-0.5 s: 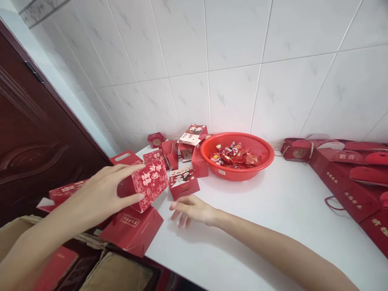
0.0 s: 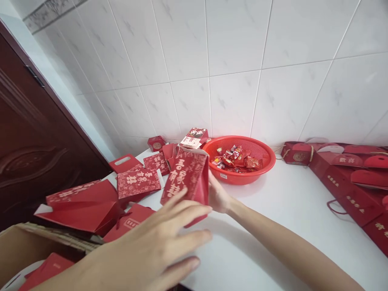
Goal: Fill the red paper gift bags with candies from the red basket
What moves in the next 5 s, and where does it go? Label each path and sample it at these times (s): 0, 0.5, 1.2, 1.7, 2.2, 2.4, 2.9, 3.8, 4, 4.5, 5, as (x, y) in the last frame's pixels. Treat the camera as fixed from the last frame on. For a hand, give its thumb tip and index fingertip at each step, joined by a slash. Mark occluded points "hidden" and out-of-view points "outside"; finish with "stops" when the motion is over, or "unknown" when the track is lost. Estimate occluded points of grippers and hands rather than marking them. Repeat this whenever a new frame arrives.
red floral gift bag with gold characters: (187, 181) (214, 207) (221, 207) (215, 197) (221, 193) stops
left hand: (190, 255)/(213, 245) (216, 184)/(222, 162) (213, 178)/(211, 159) (227, 179)/(214, 189) (231, 161)/(228, 169) (230, 157)/(227, 165) (231, 177)/(238, 166) (229, 178)/(238, 163) (230, 176)/(235, 170) (237, 163)/(235, 163) (242, 154)/(241, 157)
right hand: (201, 168)/(179, 183) (237, 186)/(222, 184) (227, 202)/(225, 178) (232, 204)/(226, 184) (260, 143)/(257, 142) (250, 142)/(247, 142) (244, 154)/(243, 152) stops

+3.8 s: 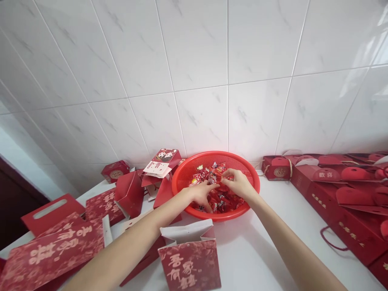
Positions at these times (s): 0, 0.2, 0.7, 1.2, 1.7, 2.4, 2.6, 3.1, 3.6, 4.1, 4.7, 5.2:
handful of wrapped candies: hidden (223, 186) (220, 183) (221, 179) (228, 180) (233, 172) (229, 170) (242, 167) stops
left hand: (209, 215)/(219, 190) (210, 211)/(216, 200) (217, 193)/(214, 194) (220, 181)/(221, 184) (220, 192)/(220, 194) (221, 176)/(223, 171) (225, 173)/(226, 166) (233, 202)/(238, 194) (211, 182)/(212, 180) (229, 199)/(238, 191) (216, 191)/(223, 184) (221, 197)/(229, 177)
right hand: (223, 181)/(222, 179) (223, 180)/(221, 180) (222, 181)/(221, 180) (221, 180)/(223, 180) (224, 171)/(227, 169) (231, 165)/(235, 166) (228, 165)/(232, 168) (242, 161)/(246, 164) (242, 161)/(244, 164) stops

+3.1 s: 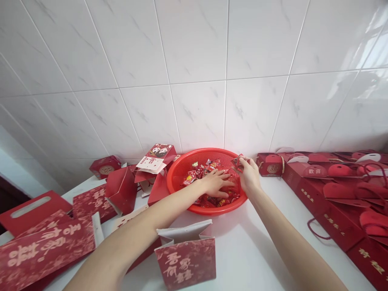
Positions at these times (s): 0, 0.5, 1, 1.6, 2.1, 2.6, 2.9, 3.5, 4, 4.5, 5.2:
handful of wrapped candies: (237, 163) (237, 163) (237, 164) (236, 165) (236, 165) (235, 165) (235, 164) (234, 164) (235, 164) (234, 163) (221, 159)
left hand: (227, 196)/(233, 189) (206, 177)/(208, 176) (223, 194)/(232, 186) (210, 186)/(218, 179) (215, 192)/(224, 173) (214, 190)/(220, 172) (215, 191)/(224, 173) (216, 184)/(223, 178) (217, 185)/(224, 182) (227, 188)/(228, 182) (219, 158)/(219, 160)
right hand: (238, 157)/(241, 160) (237, 157)/(240, 160) (238, 158)/(240, 160) (237, 159)/(238, 159) (237, 159)/(238, 160) (237, 159)/(238, 160) (236, 159)/(238, 159) (236, 159)/(237, 159) (237, 159)/(238, 160) (237, 158)/(237, 159) (228, 154)/(226, 154)

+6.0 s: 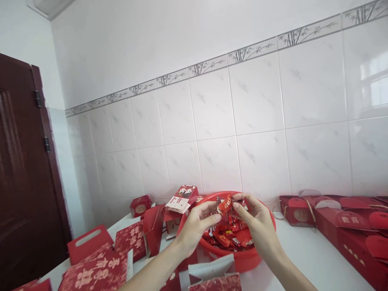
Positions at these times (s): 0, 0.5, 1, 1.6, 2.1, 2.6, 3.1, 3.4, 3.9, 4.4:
red floral gift bag with gold characters: (213, 277) (213, 277) (213, 277) outside outside outside outside outside outside outside
handful of wrapped candies: (226, 208) (218, 211) (222, 215) (215, 229) (211, 247) (218, 267) hidden hidden hidden hidden
left hand: (223, 215)/(224, 203) (215, 207)/(215, 201) (207, 239)/(206, 240) (206, 276)/(209, 259) (207, 289)/(212, 254) outside/(212, 254) (207, 290)/(212, 256) (207, 289)/(212, 255) (203, 266)/(208, 243) (200, 269)/(209, 259)
right hand: (233, 200)/(233, 200) (226, 207)/(225, 205) (227, 213)/(228, 208) (226, 226)/(220, 223) (219, 241)/(213, 241) (221, 249)/(214, 251) (212, 243)/(212, 245) (210, 245)/(206, 227) (231, 267)/(214, 240) (224, 255)/(233, 272)

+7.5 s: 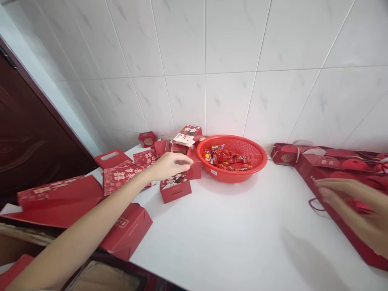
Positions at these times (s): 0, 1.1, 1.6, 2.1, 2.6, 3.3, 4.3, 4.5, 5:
red bride-and-groom gift bag: (194, 166) (187, 161) (207, 169) (206, 191) (206, 195) (213, 191) stops
handful of red and gold wrapped candies: hidden hidden hidden hidden hidden hidden (235, 151) (237, 148) (242, 142)
left hand: (192, 167)/(195, 166) (180, 157)/(170, 160) (185, 168)/(174, 173) (200, 172)/(200, 176) (205, 181)/(206, 176) (226, 154)/(228, 155) (228, 160)/(230, 156) (235, 148)/(237, 149) (233, 142)/(235, 142)

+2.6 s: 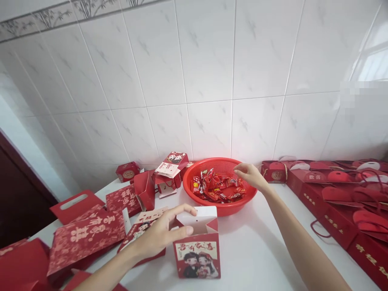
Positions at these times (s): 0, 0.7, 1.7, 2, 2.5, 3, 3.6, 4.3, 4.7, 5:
red bride-and-groom gift bag: (197, 247) (206, 237) stops
handful of red and gold wrapped candies: hidden hidden (226, 175) (227, 172) (231, 166) (229, 162) (234, 164) (230, 162) (237, 160) (234, 164)
left hand: (193, 228)/(195, 217) (216, 182)/(218, 183) (221, 186)/(222, 181) (225, 172)/(227, 172) (222, 168)/(224, 166) (224, 157)/(225, 157) (206, 179)/(211, 172) (207, 181)/(210, 173) (226, 157)/(225, 158) (228, 159)/(224, 152)
right hand: (234, 170)/(232, 172) (231, 171)/(229, 171) (230, 171)/(230, 171) (230, 171)/(230, 171) (226, 169)/(231, 169) (229, 162)/(234, 167) (233, 163)/(238, 163) (231, 162)/(236, 165) (240, 155)/(244, 159) (235, 159)/(239, 161)

